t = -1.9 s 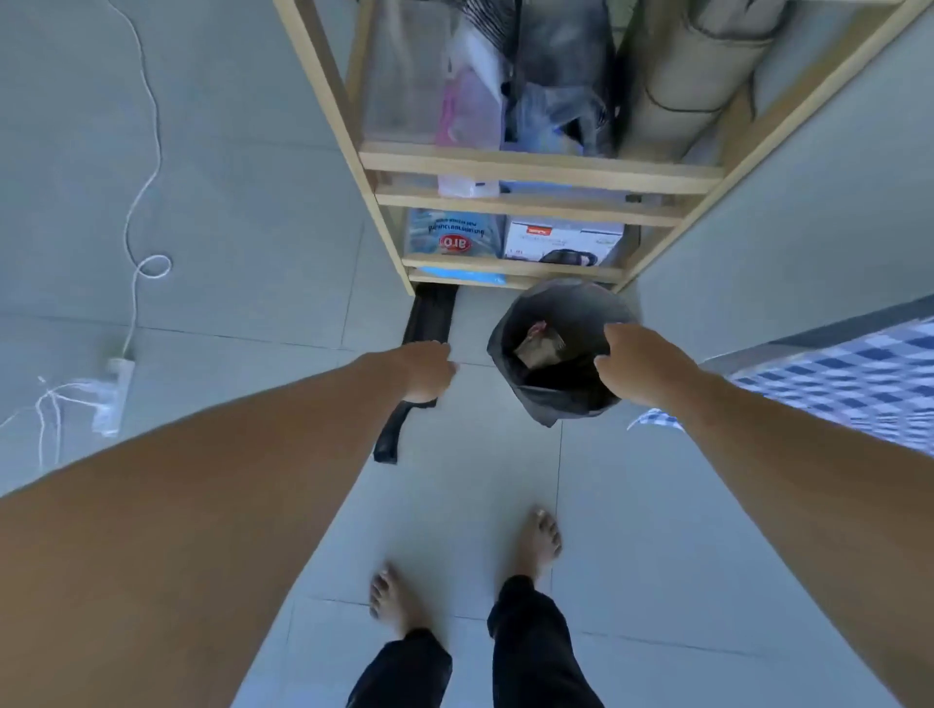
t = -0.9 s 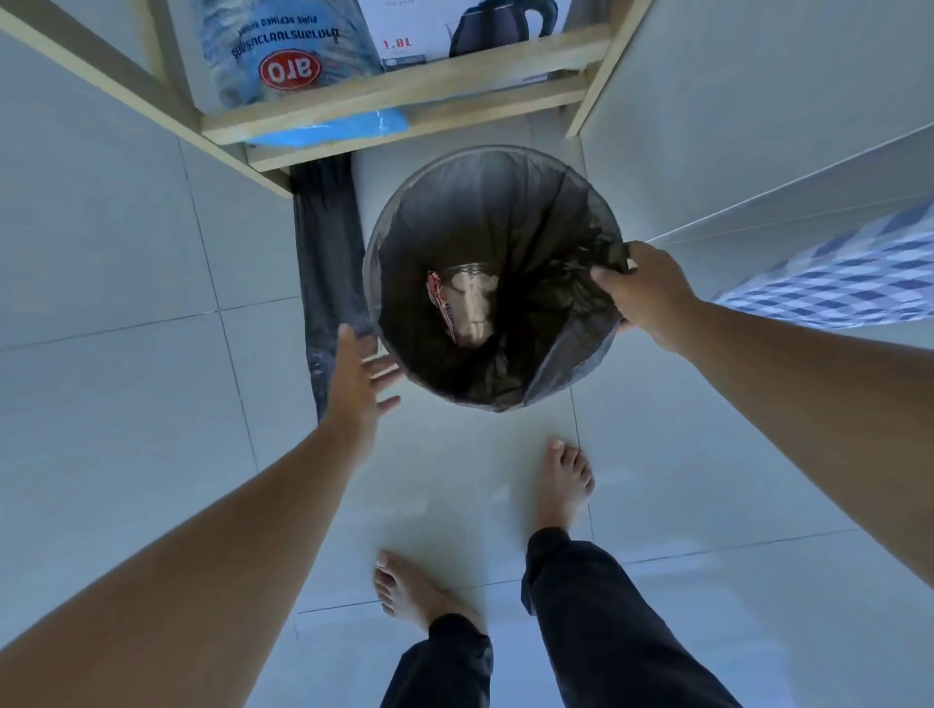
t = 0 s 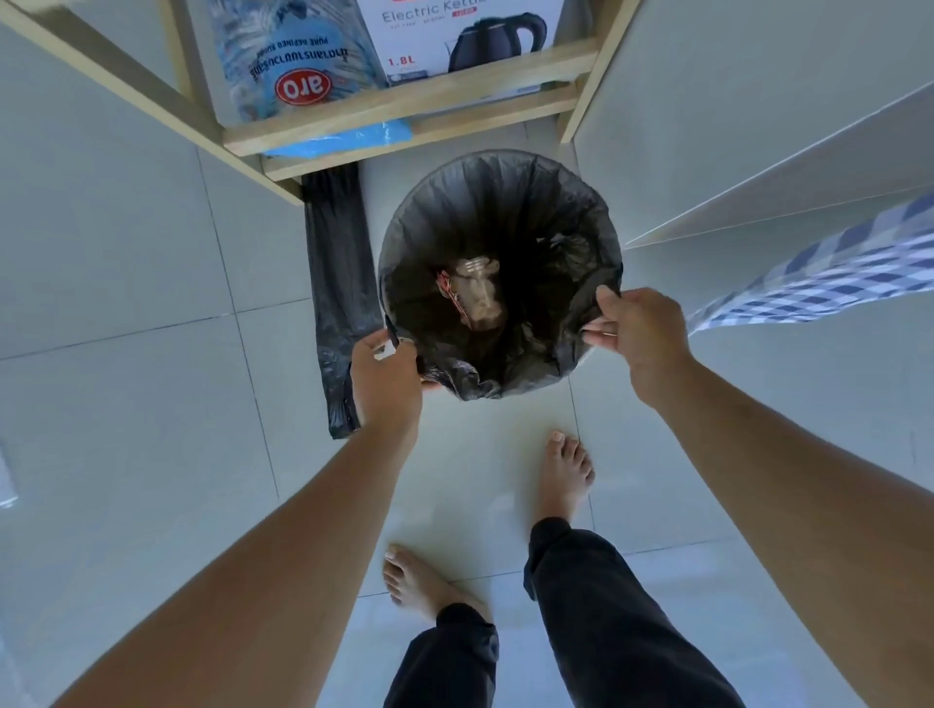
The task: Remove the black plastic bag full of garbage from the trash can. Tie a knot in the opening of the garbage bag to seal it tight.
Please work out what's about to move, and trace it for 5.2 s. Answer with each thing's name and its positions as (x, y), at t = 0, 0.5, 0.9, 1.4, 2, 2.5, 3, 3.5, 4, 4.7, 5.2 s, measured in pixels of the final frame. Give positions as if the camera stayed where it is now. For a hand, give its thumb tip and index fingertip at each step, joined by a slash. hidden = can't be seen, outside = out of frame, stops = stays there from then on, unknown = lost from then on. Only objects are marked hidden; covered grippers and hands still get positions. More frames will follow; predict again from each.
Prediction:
filled black garbage bag: (499, 273) (515, 294) (467, 452) hidden hidden hidden hidden hidden hidden hidden hidden
left hand: (410, 344)/(398, 336) (365, 337)/(356, 309) (227, 247)/(244, 258) unknown
right hand: (596, 292)/(599, 304) (667, 307)/(663, 259) (678, 257)/(677, 278) unknown

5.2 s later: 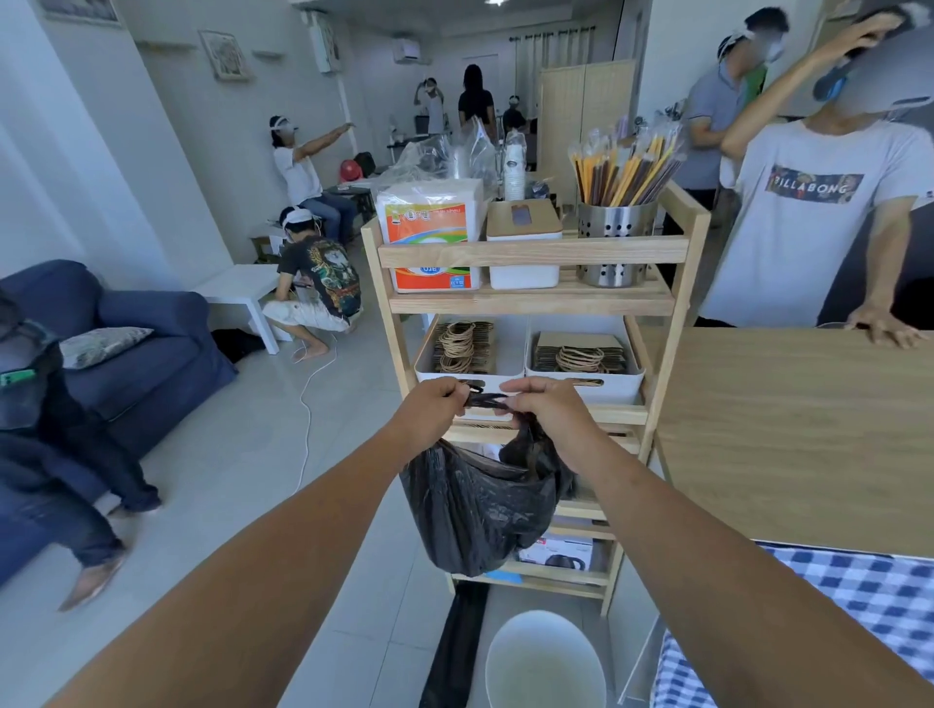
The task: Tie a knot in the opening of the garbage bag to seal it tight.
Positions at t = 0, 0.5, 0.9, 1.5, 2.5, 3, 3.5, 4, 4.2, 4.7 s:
filled black garbage bag: (485, 496) (483, 520) (477, 493) (492, 487) (531, 478) (488, 435) (468, 508) (514, 517) (501, 516) (498, 507)
left hand: (466, 385)/(465, 411) (476, 381)/(477, 400) (443, 383)/(453, 384) (471, 400)/(467, 389) (467, 373)/(458, 394) (388, 338)/(387, 351) (473, 403)/(467, 406) (532, 442)/(494, 465) (536, 426)/(499, 450) (499, 406)/(476, 425)
right hand: (505, 406)/(501, 394) (499, 379)/(500, 380) (481, 373)/(486, 382) (531, 401)/(524, 413) (542, 371)/(536, 375) (589, 422)/(582, 416) (539, 391)/(529, 379) (524, 388)/(524, 378) (519, 384)/(522, 375) (531, 403)/(530, 394)

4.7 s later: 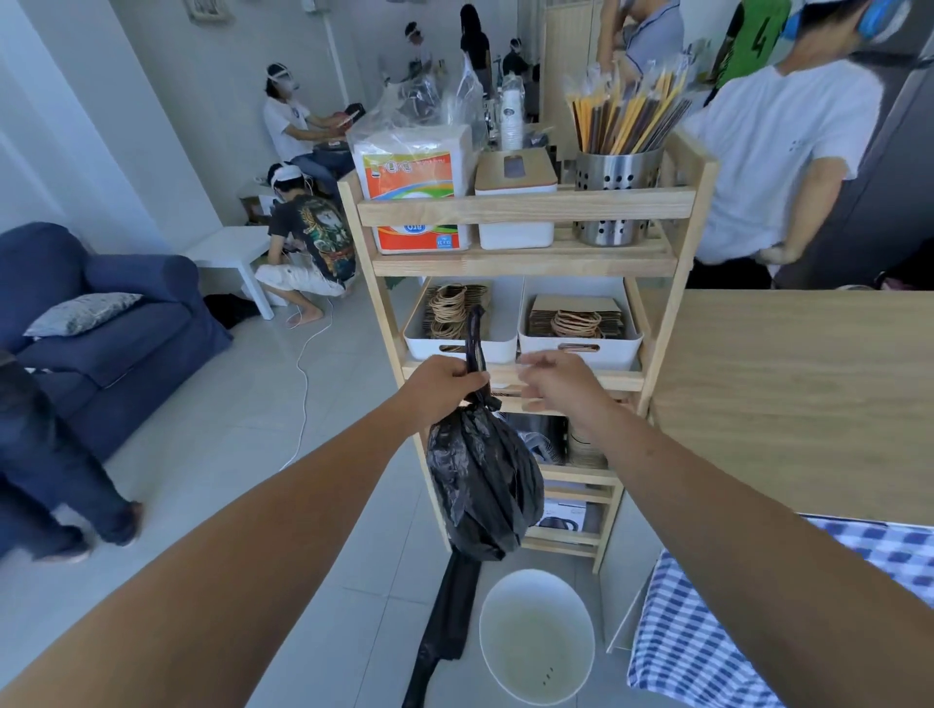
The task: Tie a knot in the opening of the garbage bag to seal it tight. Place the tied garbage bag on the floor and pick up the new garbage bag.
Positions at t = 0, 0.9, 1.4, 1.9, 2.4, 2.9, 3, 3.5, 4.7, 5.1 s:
filled black garbage bag: (483, 479) (490, 476) (488, 491) (511, 468) (509, 487) (488, 458) (479, 454) (498, 480) outside outside
left hand: (486, 374)/(461, 394) (486, 368)/(485, 381) (480, 412)/(478, 356) (464, 409)/(479, 407) (499, 411)/(492, 399) (448, 390)/(443, 399) (441, 391)/(435, 402) (461, 397)/(457, 414) (620, 704)/(615, 704) (624, 686)/(627, 692)
right hand: (520, 371)/(519, 361) (504, 386)/(489, 387) (507, 408)/(501, 415) (509, 411)/(499, 382) (510, 404)/(503, 378) (529, 395)/(523, 384) (538, 395)/(529, 391) (519, 450)/(513, 418) outside (670, 707)/(679, 696)

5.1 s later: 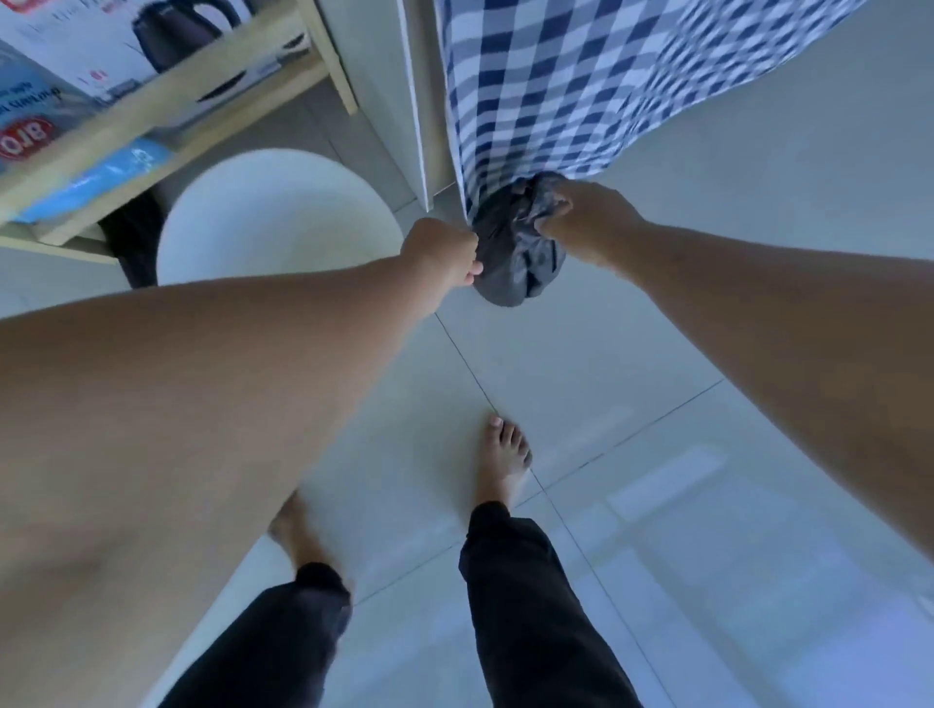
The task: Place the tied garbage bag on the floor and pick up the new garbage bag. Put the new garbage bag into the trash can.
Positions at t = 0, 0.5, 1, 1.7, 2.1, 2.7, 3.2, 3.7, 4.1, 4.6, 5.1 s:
empty black garbage bag: (134, 241) (134, 241) (134, 241) (176, 333) outside hidden hidden hidden hidden hidden hidden
left hand: (469, 243)/(478, 248) (206, 262)/(234, 262) (29, 413)/(48, 416) (170, 395)/(167, 400) outside unknown
right hand: (548, 216)/(552, 189) (338, 264)/(351, 220) (122, 378)/(134, 351) (217, 382)/(228, 383) outside unknown

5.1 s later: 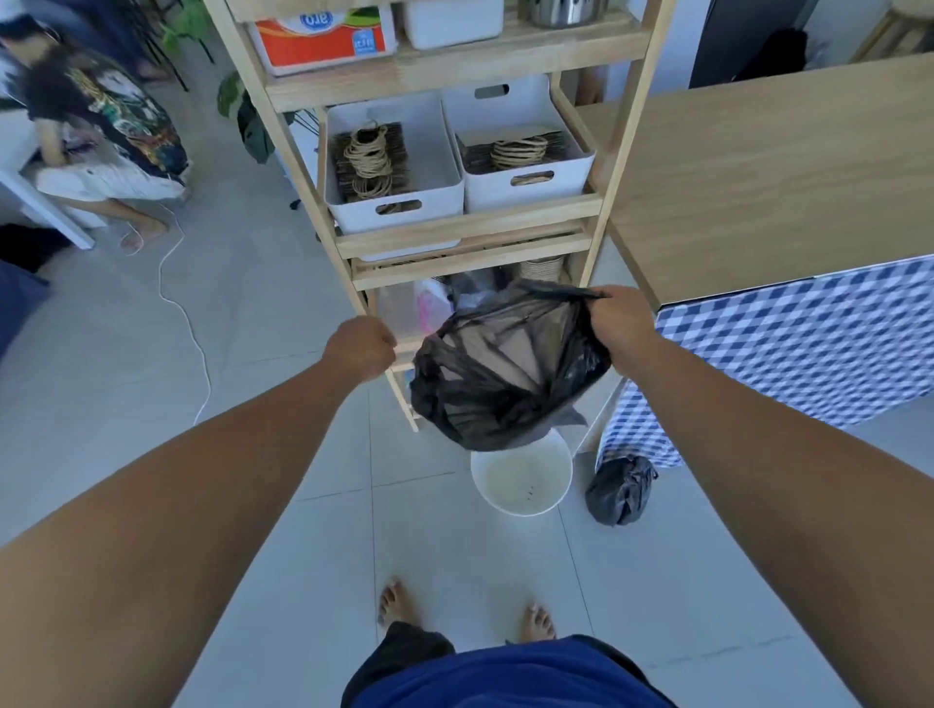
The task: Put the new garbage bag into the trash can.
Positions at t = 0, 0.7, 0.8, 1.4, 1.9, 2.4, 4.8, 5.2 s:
empty black garbage bag: (508, 365) (535, 385) (533, 388) (519, 370) (490, 383) (506, 410) (513, 461) (515, 441)
left hand: (382, 348)/(391, 352) (474, 392)/(471, 396) (465, 373)/(474, 378) (415, 308)/(429, 308) (446, 295)/(465, 308) (446, 382)/(428, 411) unknown
right hand: (593, 319)/(570, 309) (621, 301)/(607, 290) (637, 314)/(626, 308) (656, 360)/(651, 353) (542, 372)/(549, 365) (579, 372)/(580, 385) (568, 488)/(558, 482) (555, 484)/(552, 483)

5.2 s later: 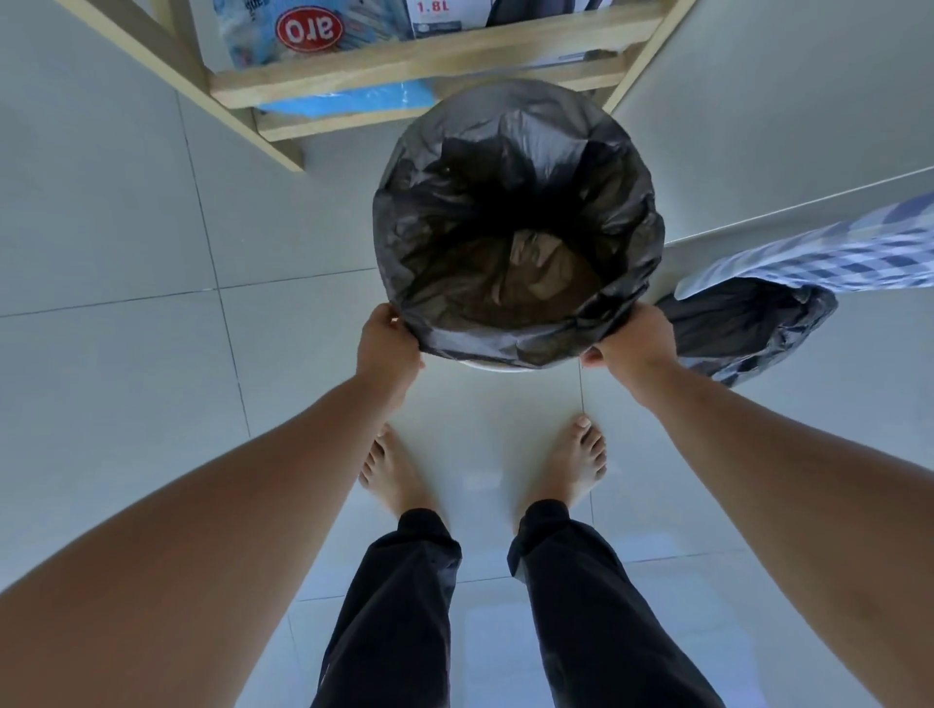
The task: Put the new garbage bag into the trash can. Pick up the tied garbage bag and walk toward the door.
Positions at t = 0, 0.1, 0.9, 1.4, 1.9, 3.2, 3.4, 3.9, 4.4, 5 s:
filled black garbage bag: (747, 327) (747, 327) (747, 327) (747, 327) (747, 327) (747, 327) (747, 327) (757, 348) outside hidden
empty black garbage bag: (517, 226) (517, 231) (519, 236) (517, 243) (537, 130) stops
left hand: (396, 332)/(416, 315) (398, 332)/(416, 316) (495, 237)/(513, 238) (469, 232)/(495, 256) (457, 168)/(475, 196) (722, 295)/(738, 312) (740, 348)/(720, 316) (774, 320)/(776, 325) outside unknown
right hand: (598, 341)/(593, 339) (590, 352)/(600, 348) (533, 215)/(522, 234) (560, 192)/(521, 256) (574, 196)/(563, 227) (817, 393)/(822, 364) (806, 375)/(840, 341) (786, 378)/(775, 368) outside unknown

